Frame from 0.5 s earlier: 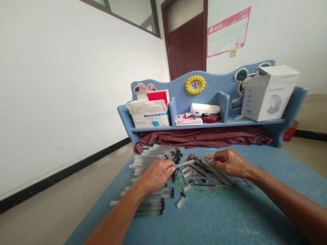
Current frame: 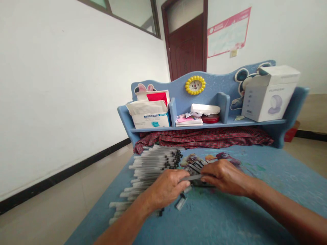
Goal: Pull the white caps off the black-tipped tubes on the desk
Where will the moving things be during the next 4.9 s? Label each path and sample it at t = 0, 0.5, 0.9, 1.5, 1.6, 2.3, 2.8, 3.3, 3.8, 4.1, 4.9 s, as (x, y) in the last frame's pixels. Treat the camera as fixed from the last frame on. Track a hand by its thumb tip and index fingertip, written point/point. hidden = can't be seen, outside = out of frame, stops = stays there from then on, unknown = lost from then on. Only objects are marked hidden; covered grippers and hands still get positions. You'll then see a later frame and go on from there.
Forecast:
translucent pen barrel: (191, 178) (197, 179) (239, 150) hidden hidden hidden hidden hidden hidden hidden hidden
left hand: (188, 182)/(190, 185) (190, 187)/(186, 192) (177, 165)/(174, 173) (177, 177)/(175, 179) (169, 183)/(167, 186) (155, 187)/(156, 190) (156, 186)/(156, 188) (186, 182)/(188, 180) (188, 176)/(185, 179) (187, 179)/(182, 183) (187, 180)/(183, 183)
right hand: (203, 179)/(209, 184) (206, 180)/(217, 189) (247, 152)/(252, 165) (212, 170)/(214, 170) (212, 170)/(214, 171) (209, 175)/(213, 182) (206, 182)/(209, 188) (202, 172)/(212, 187) (203, 172)/(210, 177) (202, 172)/(212, 182) (201, 170)/(209, 181)

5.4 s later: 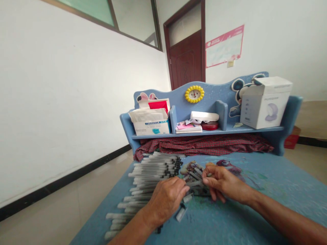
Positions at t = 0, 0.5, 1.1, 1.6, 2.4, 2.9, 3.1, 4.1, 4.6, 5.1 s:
translucent pen barrel: (191, 184) (193, 186) (192, 187) (191, 187) (191, 185) (171, 170) (178, 175) (194, 188) (213, 209) (219, 172)
thin black ink refill: hidden hidden hidden hidden hidden (208, 163) (207, 173) hidden hidden hidden
left hand: (188, 188)/(184, 192) (188, 189)/(184, 197) (187, 189)/(180, 203) (186, 189)/(183, 198) (186, 187)/(182, 197) (170, 172)/(165, 182) (175, 177)/(171, 187) (185, 193)/(182, 199) (202, 217)/(183, 229) (186, 185)/(179, 192)
right hand: (201, 179)/(206, 185) (203, 183)/(209, 188) (208, 185)/(210, 182) (205, 177)/(204, 180) (202, 184)/(207, 189) (221, 162)/(223, 167) (217, 175)/(220, 181) (207, 190)/(213, 193) (228, 212)/(237, 219) (226, 173)/(233, 181)

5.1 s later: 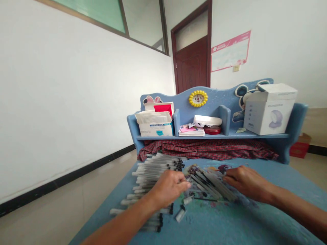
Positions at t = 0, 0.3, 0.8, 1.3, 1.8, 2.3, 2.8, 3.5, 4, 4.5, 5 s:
translucent pen barrel: hidden hidden hidden hidden (150, 207) (188, 181) (200, 175) (197, 177) (196, 178) stops
left hand: (187, 186)/(180, 193) (198, 188)/(194, 186) (145, 224)/(145, 227) (140, 217)/(141, 219) (145, 210)/(145, 213) (184, 185)/(184, 186) (194, 179)/(195, 180) (190, 181)/(191, 184) (191, 182)/(191, 185) stops
right hand: (227, 177)/(235, 186) (214, 180)/(219, 183) (216, 185)/(222, 191) (211, 192)/(219, 200) (209, 193)/(216, 201) (199, 175)/(209, 187) (210, 175)/(213, 175) (207, 176)/(210, 177) (206, 171)/(210, 180) (205, 173)/(212, 181) (206, 174)/(210, 171)

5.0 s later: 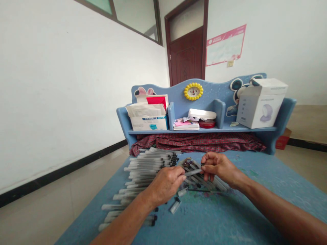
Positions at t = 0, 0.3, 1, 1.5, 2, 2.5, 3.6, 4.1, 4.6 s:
translucent pen barrel: (190, 174) (190, 174) (170, 162) (177, 170) (190, 178) (192, 177) hidden hidden hidden
left hand: (184, 177)/(184, 181) (183, 178)/(183, 181) (167, 165)/(165, 170) (173, 173)/(170, 178) (184, 182)/(183, 186) (184, 182)/(178, 188) (195, 188)/(190, 185) (163, 196)/(160, 198) (129, 230)/(132, 229)
right hand: (200, 168)/(203, 164) (201, 168)/(203, 165) (210, 160)/(208, 160) (205, 170)/(204, 171) (195, 180)/(193, 179) (205, 179)/(208, 184) (204, 168)/(205, 171) (207, 170)/(210, 171) (204, 176)/(209, 179)

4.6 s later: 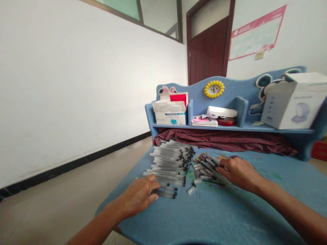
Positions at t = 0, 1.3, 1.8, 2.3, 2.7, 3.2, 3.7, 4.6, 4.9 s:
translucent pen barrel: hidden (209, 159) (207, 164) (206, 164) (206, 164) (207, 164) (207, 165) (191, 157) (193, 160)
left hand: (156, 195)/(157, 195) (206, 163)/(205, 164) (201, 167)/(200, 169) (202, 167)/(201, 170) (202, 167)/(201, 170) (201, 167)/(200, 170) (202, 168)/(201, 171) (188, 159)/(184, 164) (190, 161)/(187, 167)
right hand: (219, 167)/(223, 170) (221, 154)/(226, 165) (216, 160)/(222, 169) (215, 159)/(218, 167) (215, 158)/(223, 170) (216, 161)/(220, 165) (215, 161)/(219, 161) (224, 162)/(223, 163) (224, 162)/(223, 165)

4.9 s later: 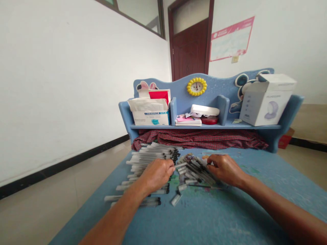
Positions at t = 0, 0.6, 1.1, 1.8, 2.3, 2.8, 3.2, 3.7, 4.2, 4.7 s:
translucent pen barrel: (178, 166) (193, 178) (198, 184) (219, 166) hidden hidden hidden hidden hidden hidden
translucent pen barrel: hidden hidden hidden hidden hidden (140, 209) (142, 208) (171, 203) (196, 168) (195, 169)
left hand: (174, 168)/(170, 175) (188, 180)/(187, 183) (187, 191)/(176, 197) (177, 184)/(171, 191) (167, 180)/(164, 183) (137, 209)/(139, 208) (134, 214)/(140, 215) (159, 209)/(161, 211) (191, 173)/(189, 173) (187, 174)/(185, 178)
right hand: (210, 165)/(209, 167) (199, 178)/(201, 183) (214, 188)/(222, 196) (226, 168)/(231, 176) (212, 171)/(218, 177) (208, 178)/(214, 185) (205, 188)/(211, 194) (188, 195)/(203, 205) (207, 160)/(214, 171) (208, 161)/(213, 169)

